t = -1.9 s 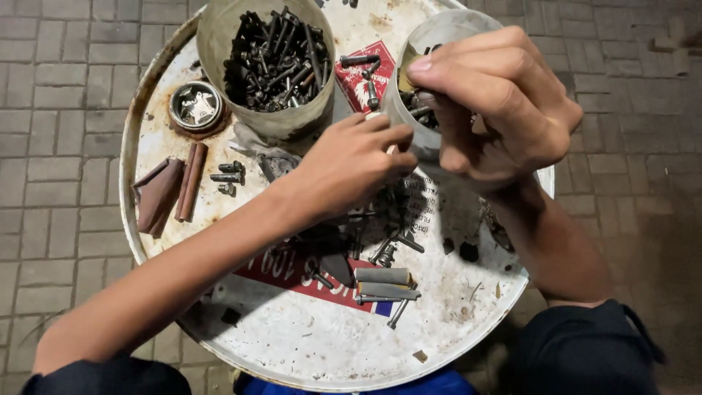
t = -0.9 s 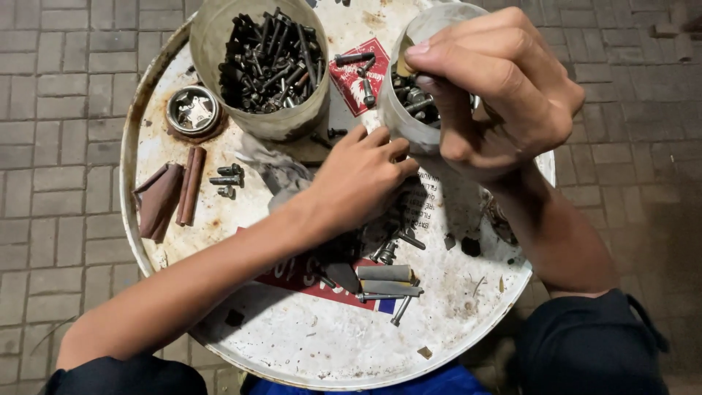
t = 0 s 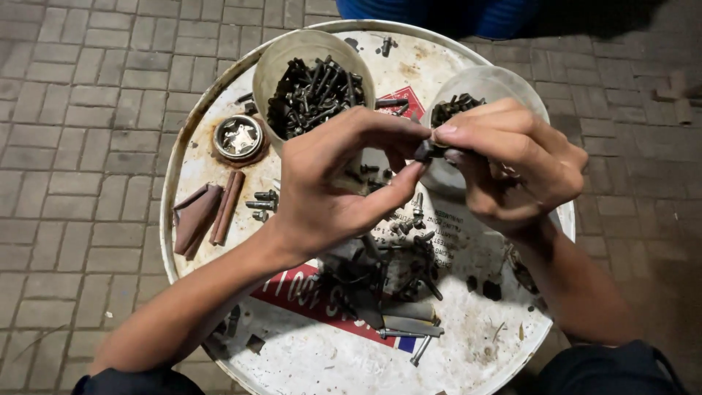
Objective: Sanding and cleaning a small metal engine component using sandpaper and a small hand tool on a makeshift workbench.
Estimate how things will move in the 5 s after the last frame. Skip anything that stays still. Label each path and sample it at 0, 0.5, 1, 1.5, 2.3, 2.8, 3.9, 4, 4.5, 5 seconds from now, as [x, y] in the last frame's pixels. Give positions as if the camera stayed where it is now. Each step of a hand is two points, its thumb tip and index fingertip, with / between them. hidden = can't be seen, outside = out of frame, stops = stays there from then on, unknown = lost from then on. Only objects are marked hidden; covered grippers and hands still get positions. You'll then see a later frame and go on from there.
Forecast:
yellow-backed sandpaper sheet: [441, 139] [428, 128] [433, 132] [440, 115] [469, 118] [469, 130] [476, 147] [493, 133] [492, 128] [517, 97]
dark hex-head bolt: [426, 151] [413, 159] [401, 141] [399, 132] [401, 140] [402, 147] [407, 157] [407, 158] [411, 163] [411, 164]
left hand: [424, 167]/[420, 131] [415, 167]/[400, 131] [396, 146]/[390, 119] [394, 143]/[403, 118] [388, 152]/[405, 122] [380, 169]/[400, 132] [389, 168]/[405, 142] [394, 172]/[406, 143] [402, 168]/[413, 151] [397, 169]/[420, 149]
right hand: [453, 139]/[449, 134] [447, 136]/[453, 128] [435, 165]/[425, 120] [431, 114]/[424, 94] [412, 169]/[412, 147] [402, 196]/[404, 174] [396, 214]/[404, 196] [410, 197]/[422, 178] [435, 210]/[428, 166] [459, 169]/[463, 125]

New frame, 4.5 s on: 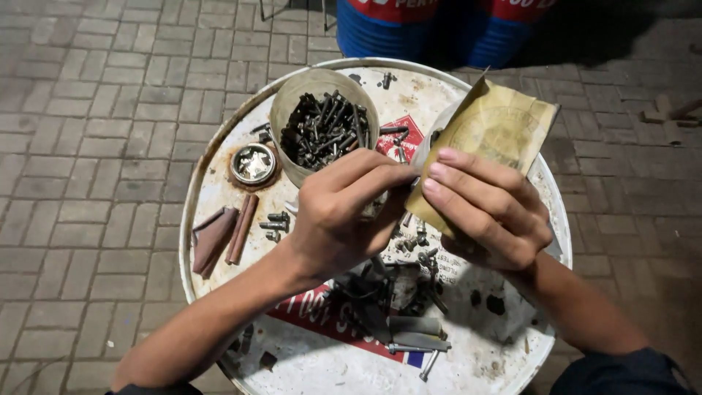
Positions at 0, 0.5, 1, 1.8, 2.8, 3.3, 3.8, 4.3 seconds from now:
yellow-backed sandpaper sheet: [483, 151] [501, 126] [475, 169] [476, 139] [463, 173] [472, 160] [494, 137] [495, 137]
left hand: [407, 187]/[416, 172] [402, 187]/[423, 170] [401, 197]/[413, 164] [393, 174]/[411, 161] [403, 191]/[412, 166] [407, 198]/[414, 171] [398, 188]/[415, 164] [404, 196]/[414, 166]
right hand: [438, 222]/[429, 185] [457, 186]/[458, 149] [410, 220]/[405, 215] [411, 210]/[415, 175] [398, 231]/[405, 207] [405, 233]/[407, 209] [403, 224]/[414, 194] [408, 225]/[418, 194]

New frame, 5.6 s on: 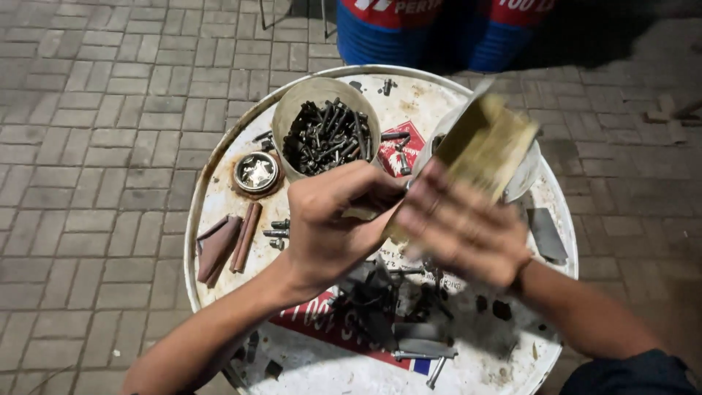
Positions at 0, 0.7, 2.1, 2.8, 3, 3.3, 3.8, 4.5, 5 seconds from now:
yellow-backed sandpaper sheet: [467, 165] [454, 190] [466, 180] [462, 192] [469, 184] [480, 171] [492, 158] [487, 163] [498, 160]
dark hex-head bolt: [406, 188] hidden hidden hidden hidden hidden [412, 192] [415, 194] [418, 195]
left hand: [413, 199]/[396, 197] [398, 194]/[392, 200] [398, 196]/[395, 198] [406, 196]/[396, 203] [411, 200]/[402, 196] [420, 209]/[404, 198] [414, 198]/[395, 198] [404, 204]/[404, 200] [414, 208]/[418, 184]
right hand: [402, 246]/[405, 215] [392, 259]/[397, 225] [406, 260]/[414, 221] [398, 262]/[402, 229] [406, 256]/[412, 219] [408, 255]/[413, 222] [412, 250]/[423, 214] [406, 242]/[417, 217] [417, 220]/[425, 215]

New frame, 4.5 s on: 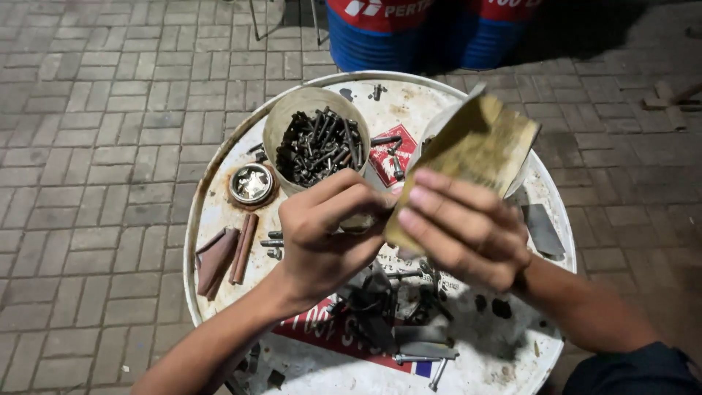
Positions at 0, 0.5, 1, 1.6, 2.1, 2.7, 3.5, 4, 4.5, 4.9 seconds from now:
yellow-backed sandpaper sheet: [467, 167] [477, 164] [463, 184] [479, 137] [469, 135] [487, 140] [478, 162] [486, 154] [490, 142] [488, 159]
left hand: [390, 211]/[388, 207] [399, 214]/[401, 190] [393, 212]/[398, 193] [402, 215]/[402, 192] [398, 201]/[403, 177] [386, 196]/[399, 174] [373, 207]/[398, 178] [375, 210]/[398, 178] [403, 212]/[398, 186] [403, 212]/[402, 188]
right hand: [393, 247]/[402, 223] [404, 225]/[410, 220] [401, 238]/[409, 234] [428, 227]/[431, 193] [429, 186]/[422, 176] [404, 200]/[407, 194] [403, 224]/[404, 215] [405, 227]/[410, 221] [407, 215]/[411, 204] [406, 224]/[408, 216]

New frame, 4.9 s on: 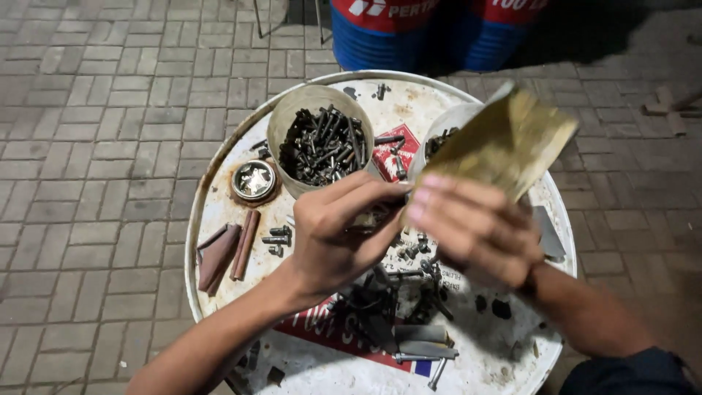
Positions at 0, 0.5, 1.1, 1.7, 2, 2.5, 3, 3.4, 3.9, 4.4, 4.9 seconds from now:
yellow-backed sandpaper sheet: [494, 158] [503, 151] [498, 173] [539, 135] [508, 142] [501, 155] [482, 173] [491, 150] [490, 160] [482, 174] [486, 172]
left hand: [407, 210]/[407, 186] [409, 213]/[409, 188] [401, 215]/[413, 190] [389, 210]/[407, 188] [394, 201]/[409, 184] [389, 204]/[409, 185] [379, 213]/[406, 180] [380, 211]/[404, 179] [382, 217]/[405, 185] stops
right hand: [411, 223]/[413, 215] [414, 224]/[421, 215] [412, 225]/[416, 217] [450, 202]/[450, 190] [417, 201]/[411, 201] [417, 210]/[407, 205] [400, 218]/[400, 214] [406, 216]/[402, 206] [404, 217]/[401, 209] [400, 224]/[402, 218] [402, 223]/[404, 218]

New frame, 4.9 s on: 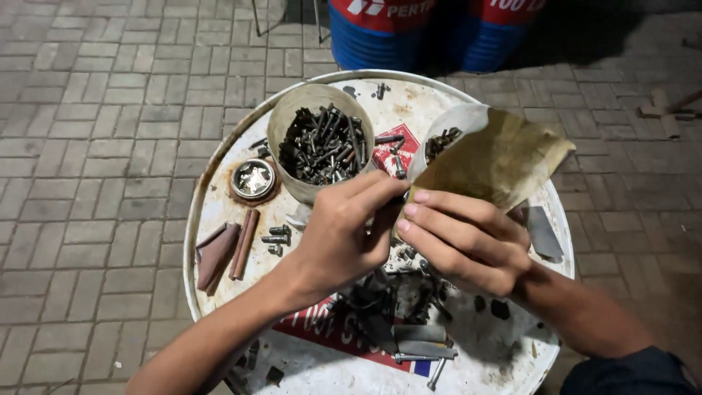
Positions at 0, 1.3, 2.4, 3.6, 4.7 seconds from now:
yellow-backed sandpaper sheet: [487, 170] [501, 156] [507, 151] [498, 185] [501, 158]
left hand: [381, 216]/[408, 185] [411, 208]/[408, 187] [408, 210]/[401, 199] [397, 211]/[406, 195] [397, 212]/[410, 187]
right hand: [403, 220]/[405, 216] [414, 211]/[412, 206] [420, 217]/[413, 208] [404, 224]/[407, 222] [408, 211]/[404, 208]

